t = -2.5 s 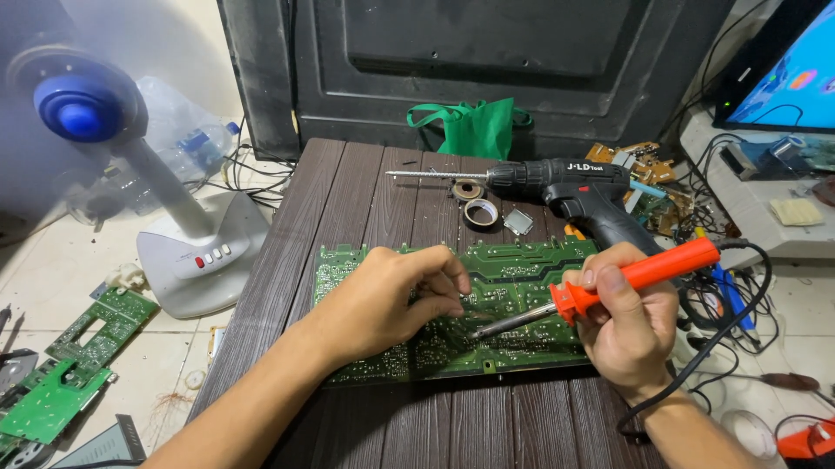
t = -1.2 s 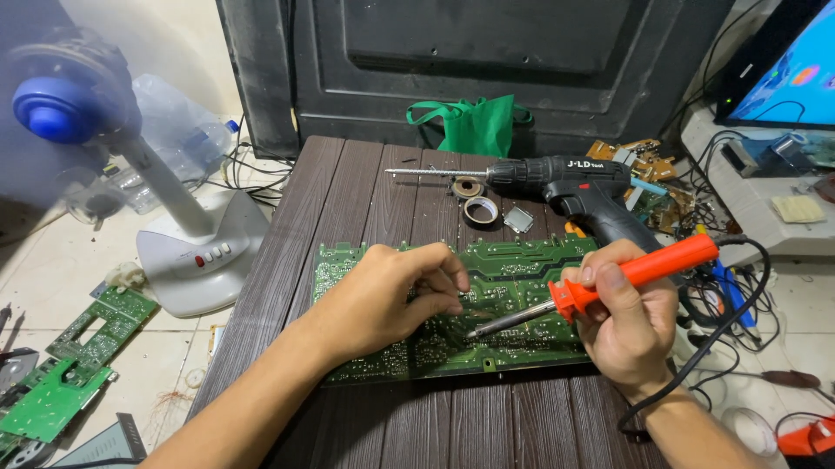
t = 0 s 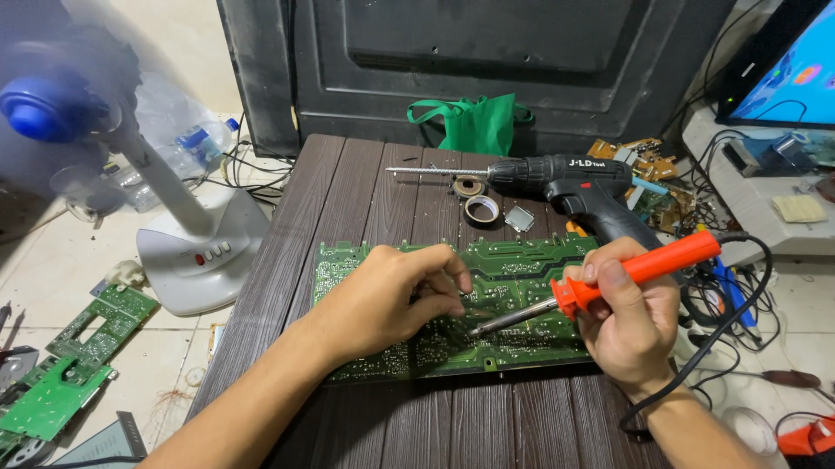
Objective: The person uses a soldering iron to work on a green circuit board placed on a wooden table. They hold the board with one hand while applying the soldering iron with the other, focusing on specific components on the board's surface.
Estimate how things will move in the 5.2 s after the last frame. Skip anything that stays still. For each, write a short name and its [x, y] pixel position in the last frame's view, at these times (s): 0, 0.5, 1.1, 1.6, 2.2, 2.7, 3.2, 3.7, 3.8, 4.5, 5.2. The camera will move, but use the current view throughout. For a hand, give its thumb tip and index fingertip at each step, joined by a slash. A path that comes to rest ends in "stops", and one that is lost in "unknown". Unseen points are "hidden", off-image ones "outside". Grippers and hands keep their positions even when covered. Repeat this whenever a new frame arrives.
left hand: [459, 305]/[461, 292] [459, 306]/[460, 293] [459, 304]/[461, 292] [460, 306]/[461, 293] [463, 305]/[462, 292] [461, 307]/[462, 292] [461, 307]/[463, 291] [461, 308]/[462, 291] [460, 308]/[462, 291] [461, 309]/[462, 289] [398, 220]/[417, 215]
right hand: [608, 266]/[592, 287] [607, 265]/[591, 285] [607, 265]/[591, 284] [606, 267]/[590, 287] [607, 266]/[592, 285] [609, 267]/[593, 285] [607, 267]/[593, 286] [611, 268]/[594, 287] [608, 269]/[591, 289] [608, 268]/[593, 286] [627, 259]/[608, 277]

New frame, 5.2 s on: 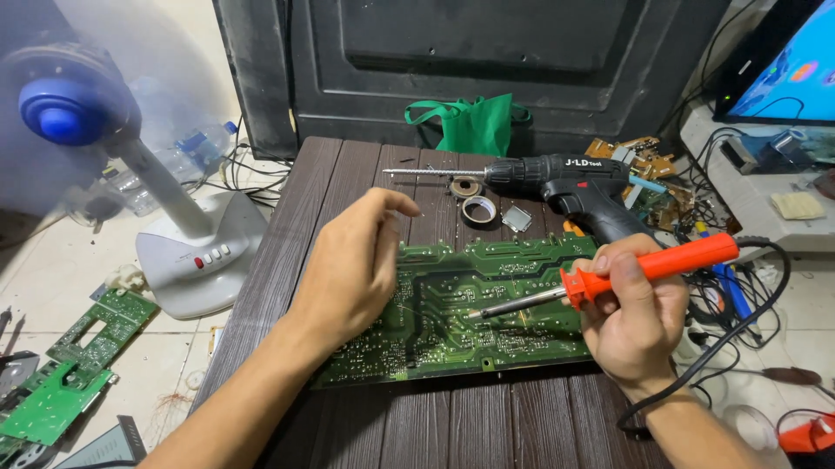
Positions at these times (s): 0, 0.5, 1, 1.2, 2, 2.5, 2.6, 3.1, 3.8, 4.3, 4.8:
orange-handled soldering iron: [603, 280] [631, 274] [625, 289] [616, 296] [639, 273] [601, 297] [600, 303] [602, 304] [607, 308] [606, 297] [604, 287]
left hand: [391, 223]/[411, 217] [403, 233]/[422, 216] [451, 312]/[429, 293] [451, 330]/[442, 296] [262, 304]/[244, 327] [290, 318]/[279, 314] [328, 335]/[315, 347] [312, 339]/[319, 338] [366, 327]/[360, 316] [453, 344]/[443, 346] [446, 337]/[441, 338]
right hand: [621, 258]/[602, 277] [659, 254]/[631, 270] [648, 270]/[628, 283] [630, 279]/[613, 289] [656, 260]/[631, 261] [589, 317]/[596, 282] [585, 322]/[588, 285] [590, 325]/[589, 287] [584, 323]/[588, 292] [587, 316]/[592, 285] [584, 305]/[589, 276]

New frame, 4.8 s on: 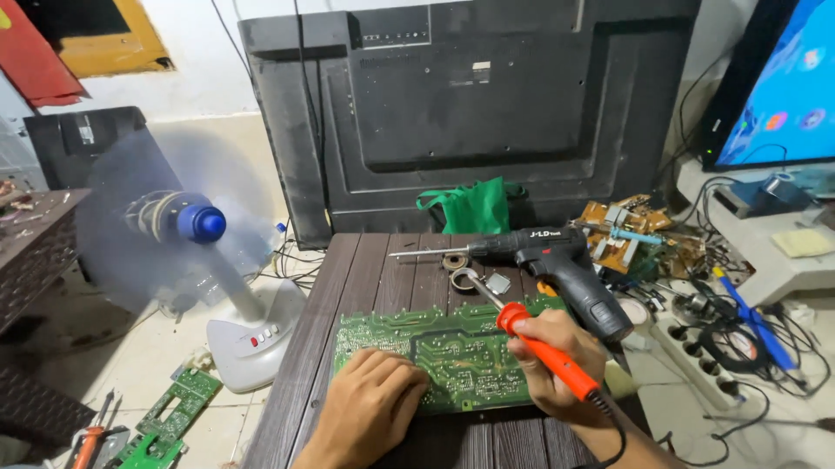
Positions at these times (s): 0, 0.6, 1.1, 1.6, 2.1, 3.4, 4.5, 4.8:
orange-handled soldering iron: [528, 332] [603, 354] [653, 439] [687, 435] [681, 437] [810, 421] [614, 309] [543, 299]
left hand: [427, 381]/[423, 382] [421, 369]/[419, 365] [477, 415]/[476, 363] [480, 415]/[479, 367] [476, 417]/[479, 372] [409, 397]/[402, 380] [487, 366]/[486, 357] [494, 370]/[491, 351]
right hand: [515, 346]/[518, 324] [600, 363]/[605, 348] [660, 455]/[656, 434] [705, 458]/[708, 432] [697, 459]/[698, 435] [833, 418]/[788, 425] [579, 341]/[605, 316] [503, 342]/[529, 306]

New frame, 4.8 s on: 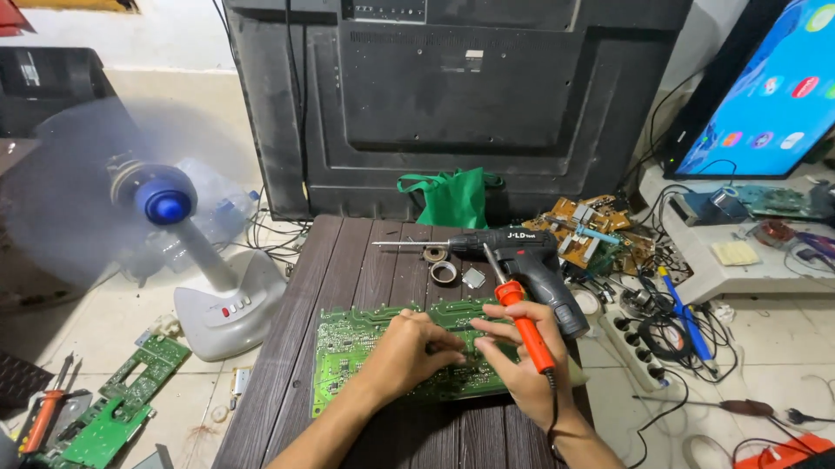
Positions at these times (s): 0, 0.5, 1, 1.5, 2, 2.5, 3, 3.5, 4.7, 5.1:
orange-handled soldering iron: [518, 309] [506, 315] [503, 323] [532, 330] [564, 370] [562, 360] [572, 366] stops
left hand: [467, 365]/[465, 347] [467, 362]/[467, 352] [450, 354]/[455, 353] [454, 357]/[459, 357] [454, 358]/[458, 356] [453, 358]/[458, 355] [277, 385]/[291, 359] [317, 385]/[317, 386] [330, 416]/[325, 388] [344, 416]/[332, 378]
right hand: [479, 344]/[505, 314] [473, 349]/[491, 323] [475, 357]/[490, 334] [523, 348]/[526, 337] [591, 391]/[566, 368] [601, 370]/[567, 358] [603, 375]/[576, 365] [608, 373]/[580, 367] stops

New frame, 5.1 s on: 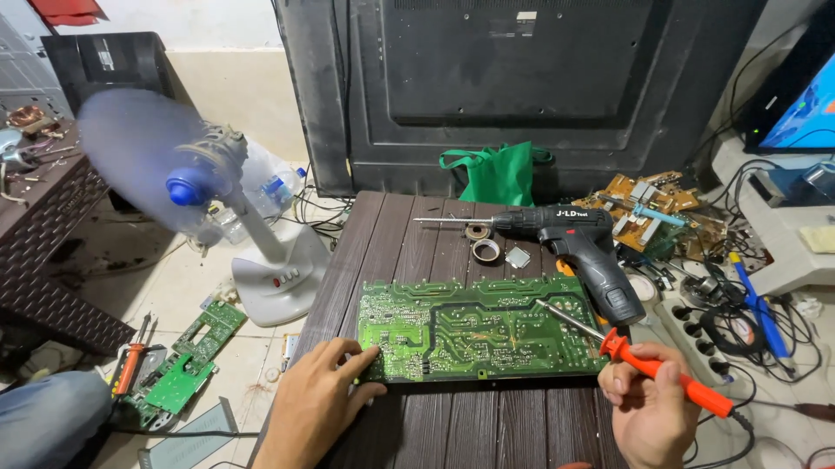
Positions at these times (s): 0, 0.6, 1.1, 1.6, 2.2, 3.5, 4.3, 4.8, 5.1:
orange-handled soldering iron: [631, 356] [628, 355] [624, 356] [623, 332] [619, 362] [603, 362] stops
left hand: [385, 388]/[374, 351] [375, 355]/[372, 362] [380, 335]/[375, 337] [493, 314]/[507, 304] [485, 328]/[487, 319] [480, 328]/[486, 310] stops
right hand: [670, 362]/[634, 355] [665, 365]/[629, 356] [660, 365]/[626, 355] [655, 342]/[624, 332] [652, 363]/[622, 364] [639, 357]/[609, 362] stops

